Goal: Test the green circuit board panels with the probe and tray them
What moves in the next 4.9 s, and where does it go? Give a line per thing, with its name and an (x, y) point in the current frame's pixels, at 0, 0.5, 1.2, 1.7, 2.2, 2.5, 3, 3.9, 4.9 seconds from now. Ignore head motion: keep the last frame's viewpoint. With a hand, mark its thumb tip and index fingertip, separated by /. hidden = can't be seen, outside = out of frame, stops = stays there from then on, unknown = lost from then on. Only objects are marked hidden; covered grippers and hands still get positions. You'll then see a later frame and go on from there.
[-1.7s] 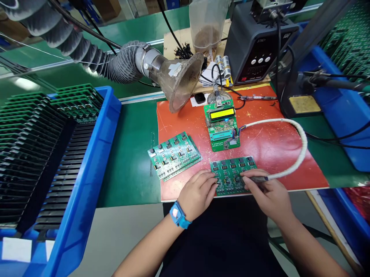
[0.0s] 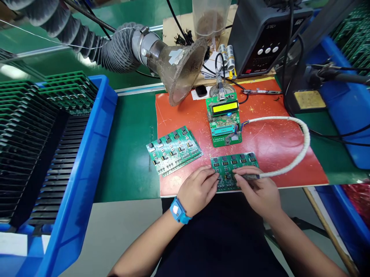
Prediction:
test probe with white-wrapped cable: (250, 177) (250, 177) (249, 177) (249, 176) (249, 175) (249, 176) (249, 176) (248, 176) (236, 178)
left hand: (217, 183)/(221, 175) (217, 182)/(219, 175) (217, 182)/(220, 175) (217, 181)/(219, 175) (216, 184)/(220, 173) (226, 195)/(218, 162) unknown
right hand: (238, 175)/(236, 174) (238, 175)/(236, 174) (238, 176)/(235, 175) (237, 174)/(235, 174) (237, 174)/(235, 175) (238, 174)/(235, 176) (237, 175)/(235, 174) (236, 174)/(234, 174) (226, 177)/(223, 174)

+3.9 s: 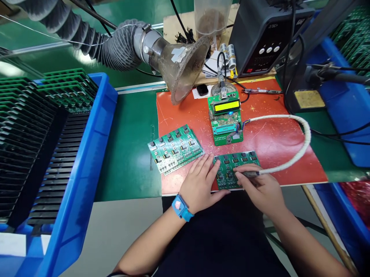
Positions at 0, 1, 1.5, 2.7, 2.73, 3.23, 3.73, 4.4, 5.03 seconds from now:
test probe with white-wrapped cable: (250, 174) (238, 176) (239, 177) (239, 177) (239, 177) (240, 177) (240, 176) (238, 175) (240, 128)
green circuit board panel: (237, 170) (237, 170) (237, 170) (237, 170) (237, 170) (237, 170) (237, 170) (237, 170) (242, 178)
left hand: (229, 193)/(221, 162) (227, 192)/(222, 164) (227, 191)/(222, 164) (228, 192)/(221, 164) (228, 192)/(221, 163) (228, 191)/(221, 164) (228, 191)/(221, 164) (227, 193)/(221, 164) (248, 172)/(236, 162)
right hand: (238, 172)/(236, 172) (228, 175)/(225, 172) stops

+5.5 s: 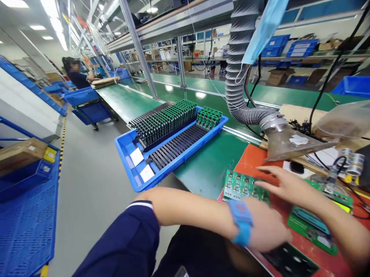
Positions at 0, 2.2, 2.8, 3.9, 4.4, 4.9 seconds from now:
green circuit board panel: (290, 260) (197, 129) stops
small stack of green circuit board panels: (246, 189) (200, 124) stops
left hand: (285, 258)/(277, 258) (191, 113)/(190, 114) (188, 114)/(188, 115) (188, 115)/(187, 117) (188, 115)/(187, 117) (189, 114)/(189, 119)
right hand: (266, 179)/(264, 169) (195, 120)/(197, 122) (202, 121)/(204, 123) (206, 120)/(206, 125) (205, 117)/(207, 121) (210, 124)/(208, 127)

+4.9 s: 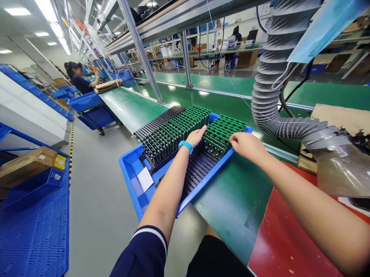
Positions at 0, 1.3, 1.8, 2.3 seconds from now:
left hand: (205, 127)/(204, 131) (197, 125)/(201, 131) (201, 127)/(204, 133) (197, 126)/(205, 132)
right hand: (234, 141)/(230, 143) (232, 141)/(230, 139) (226, 149)/(222, 149) (224, 167)/(230, 157)

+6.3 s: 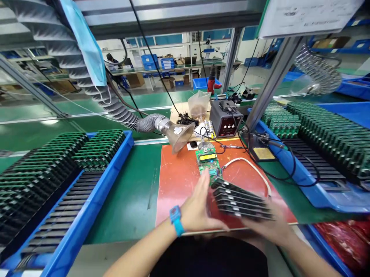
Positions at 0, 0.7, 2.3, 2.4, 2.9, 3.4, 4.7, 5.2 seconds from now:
test probe with white-wrapped cable: (270, 202) (270, 202) (269, 204) (266, 202) (257, 197) (254, 198) (252, 202) (251, 202)
thick stack of green circuit board panels: (240, 200) (234, 209) (225, 200) (225, 201) (225, 200) (225, 200) (222, 200) (222, 200)
left hand: (227, 236)/(207, 172) (223, 225)/(211, 188) (215, 236)/(204, 187) (216, 242)/(205, 188) (216, 234)/(209, 191) (216, 234)/(209, 191) (216, 237)/(210, 192) (216, 236)/(206, 210)

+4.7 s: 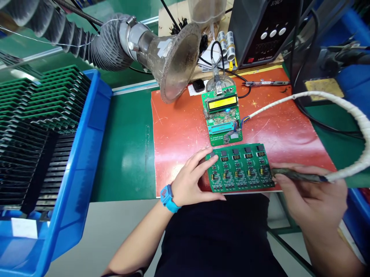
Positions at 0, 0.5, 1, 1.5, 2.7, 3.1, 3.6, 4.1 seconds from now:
test probe with white-wrapped cable: (299, 176) (298, 176) (300, 176) (298, 175) (304, 174) (293, 176) (283, 175) (282, 175)
left hand: (226, 205)/(221, 157) (225, 204)/(214, 177) (226, 203)/(213, 177) (226, 204)/(214, 170) (225, 201)/(216, 153) stops
right hand: (274, 178)/(293, 171) (274, 177)/(287, 170) (275, 174)/(281, 168) (273, 175)/(284, 169) (281, 173)/(295, 169) (270, 175)/(281, 170) (263, 175)/(270, 168) (263, 175)/(271, 169)

